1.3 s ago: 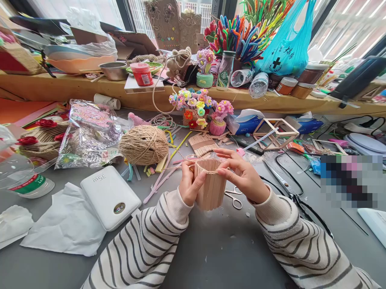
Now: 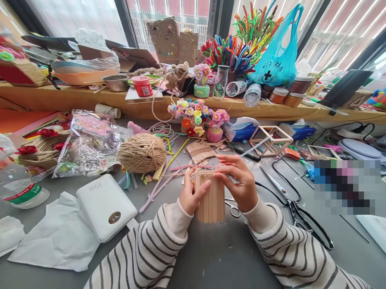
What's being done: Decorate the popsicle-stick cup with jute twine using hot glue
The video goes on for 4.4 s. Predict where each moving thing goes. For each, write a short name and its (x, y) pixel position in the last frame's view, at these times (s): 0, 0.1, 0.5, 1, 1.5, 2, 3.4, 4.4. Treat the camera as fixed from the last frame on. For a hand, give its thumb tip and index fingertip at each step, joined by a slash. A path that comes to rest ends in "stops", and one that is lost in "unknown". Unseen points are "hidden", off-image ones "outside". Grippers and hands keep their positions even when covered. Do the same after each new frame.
popsicle-stick cup: (210, 197) (209, 196) (209, 198) (209, 198) (207, 195) (206, 191) (205, 186) (206, 185)
strand of jute twine: (211, 172) (211, 171) (207, 176) (214, 171) (228, 161) (226, 171) (209, 175) (213, 174)
left hand: (208, 181)/(198, 168) (208, 180)/(195, 167) (213, 190)/(204, 174) (208, 188)/(205, 180) (207, 183)/(202, 176) (212, 189)/(201, 173) (186, 172)/(192, 163) (214, 188)/(199, 170)
right hand: (217, 173)/(212, 174) (217, 173)/(213, 173) (211, 181)/(208, 177) (218, 175)/(215, 175) (232, 158)/(231, 161) (230, 178)/(232, 181) (212, 178)/(212, 181) (215, 180)/(216, 183)

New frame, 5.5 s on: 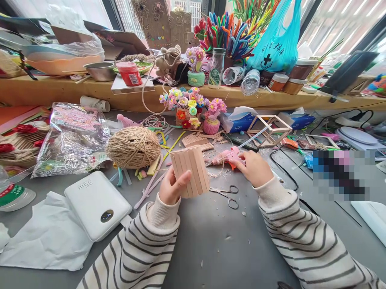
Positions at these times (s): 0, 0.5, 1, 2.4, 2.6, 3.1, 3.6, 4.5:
popsicle-stick cup: (191, 171) (171, 172) (141, 174) (203, 181) stops
pink hot glue gun: (230, 157) (233, 155) (251, 143) (257, 166) stops
strand of jute twine: (215, 174) (208, 175) (198, 176) (226, 184) stops
right hand: (227, 159)/(234, 160) (232, 164)/(236, 158) (247, 153)/(255, 151) (244, 174)/(262, 158) (243, 173)/(260, 159) (243, 174)/(259, 160) stops

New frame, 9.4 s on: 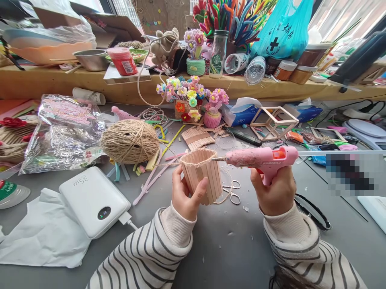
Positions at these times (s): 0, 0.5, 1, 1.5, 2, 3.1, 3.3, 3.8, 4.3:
right hand: (253, 167)/(273, 147) (254, 167)/(265, 155) (255, 167)/(265, 155) (256, 167)/(271, 149) (256, 166)/(275, 147) (259, 165)/(272, 149) stops

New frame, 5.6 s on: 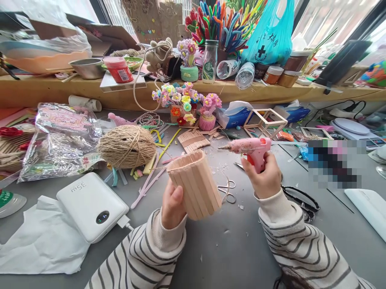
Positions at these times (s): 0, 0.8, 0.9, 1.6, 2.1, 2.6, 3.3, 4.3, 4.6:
popsicle-stick cup: (195, 185) (157, 179) (157, 179) (168, 180) (164, 184) (156, 181) (160, 179) (185, 185) (199, 191)
pink hot glue gun: (252, 149) (228, 149) stops
strand of jute twine: (227, 186) (212, 182) (212, 182) (218, 184) (197, 151) (216, 187) (222, 184) (212, 174) (233, 179)
left hand: (178, 183)/(188, 161) (131, 179)/(154, 162) (131, 179)/(154, 162) (145, 180)/(163, 162) (131, 177)/(170, 162) (121, 175)/(152, 149) (126, 171)/(152, 151) (168, 177)/(186, 164) (188, 181)/(199, 173)
right hand: (240, 158)/(254, 158) (231, 154)/(238, 149) (242, 158)/(247, 154) (257, 172)/(260, 169) (195, 204)/(183, 182) (246, 171)/(241, 176) (341, 156)/(337, 159) (213, 179)/(210, 180) (248, 160)/(243, 162)

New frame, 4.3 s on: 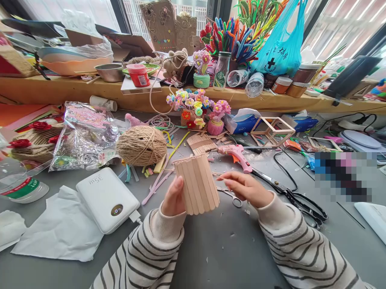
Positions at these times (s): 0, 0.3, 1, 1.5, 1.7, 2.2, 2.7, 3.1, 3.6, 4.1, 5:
popsicle-stick cup: (197, 184) (208, 192) (209, 197) (210, 196) (210, 196) (210, 197) (210, 198) (211, 198) (210, 198) (210, 199) (212, 201)
strand of jute twine: (221, 177) (242, 182) (222, 176) (221, 178) stops
left hand: (182, 175)/(197, 165) (199, 181)/(207, 175) (209, 187)/(205, 172) (207, 183)/(203, 172) (203, 183)/(204, 172) (198, 179)/(203, 172) (196, 178)/(206, 175) (197, 177)/(205, 175) (197, 176)/(207, 174) stops
right hand: (223, 181)/(219, 182) (258, 165)/(252, 166) (232, 178)/(229, 178) (233, 178)/(227, 175) (231, 179)/(226, 176) (230, 180)/(225, 177) (230, 180)/(225, 177) (228, 179)/(224, 176) (228, 178)/(226, 176) (229, 178)/(228, 179) (229, 179)/(229, 180)

